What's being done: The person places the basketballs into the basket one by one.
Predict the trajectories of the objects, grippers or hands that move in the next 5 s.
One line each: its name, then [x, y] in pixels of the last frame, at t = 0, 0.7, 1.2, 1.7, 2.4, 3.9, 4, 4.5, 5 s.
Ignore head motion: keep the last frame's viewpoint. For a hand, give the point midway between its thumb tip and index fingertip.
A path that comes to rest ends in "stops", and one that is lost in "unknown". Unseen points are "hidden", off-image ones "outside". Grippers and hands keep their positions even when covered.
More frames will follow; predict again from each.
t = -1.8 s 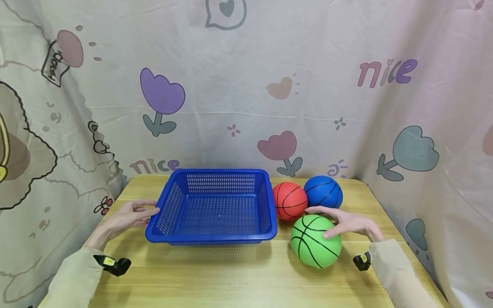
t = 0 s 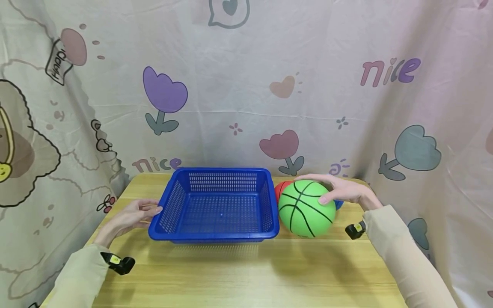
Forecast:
green basketball: [307, 209] [253, 178] [228, 176] [214, 177] [202, 188] [197, 193] stops
right hand: [302, 193] [249, 166] [222, 164] [210, 165] [198, 177] [194, 184] [194, 184] [194, 183] [206, 175]

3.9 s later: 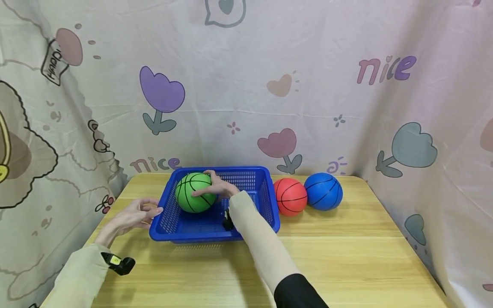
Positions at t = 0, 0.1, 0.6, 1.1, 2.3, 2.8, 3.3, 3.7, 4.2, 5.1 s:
blue basketball: [324, 192] [324, 192] [324, 192] [324, 192] [320, 192] [320, 191] [320, 191] [323, 190] [322, 172] [267, 173]
right hand: [193, 183] [192, 183] [193, 183] [204, 174] [322, 173] [321, 177] [322, 177] [329, 175] [329, 158] [271, 160]

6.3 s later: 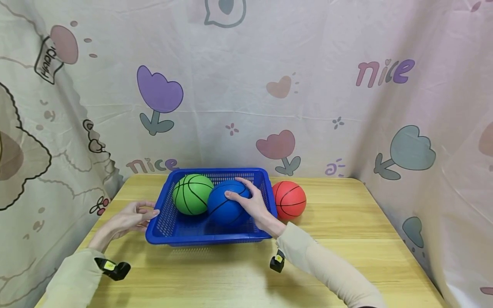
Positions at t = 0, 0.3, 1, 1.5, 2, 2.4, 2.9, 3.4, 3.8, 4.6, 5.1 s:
blue basketball: [230, 203] [227, 206] [224, 211] stops
right hand: [225, 186] [222, 189] [219, 194] [219, 197] [218, 201] [217, 202] [217, 202] [219, 202] [219, 202] [247, 180] [287, 177]

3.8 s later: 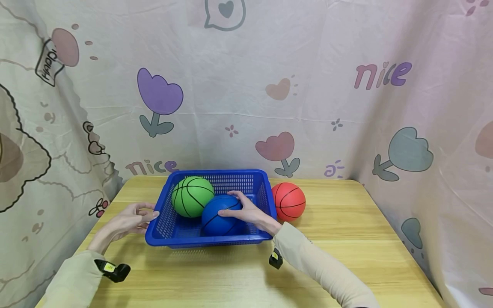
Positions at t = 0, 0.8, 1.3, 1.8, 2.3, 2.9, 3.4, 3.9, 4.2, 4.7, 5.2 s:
red basketball: [288, 202] [288, 202] [288, 202] [288, 202] [288, 202] [288, 202] [291, 191] [288, 175] [275, 172] [257, 175] [251, 179]
right hand: [219, 203] [247, 181] [286, 178] [286, 184] [283, 186] [284, 186] [292, 176] [289, 161] [275, 157] [253, 161] [244, 166]

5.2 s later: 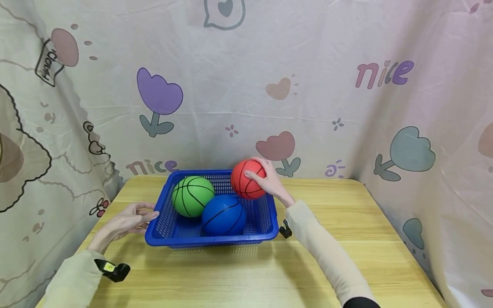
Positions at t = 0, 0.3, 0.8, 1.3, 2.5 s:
red basketball: [250, 179] [248, 182] [246, 184] [246, 187] [246, 192]
right hand: [244, 166] [241, 168] [241, 174] [240, 179] [243, 184]

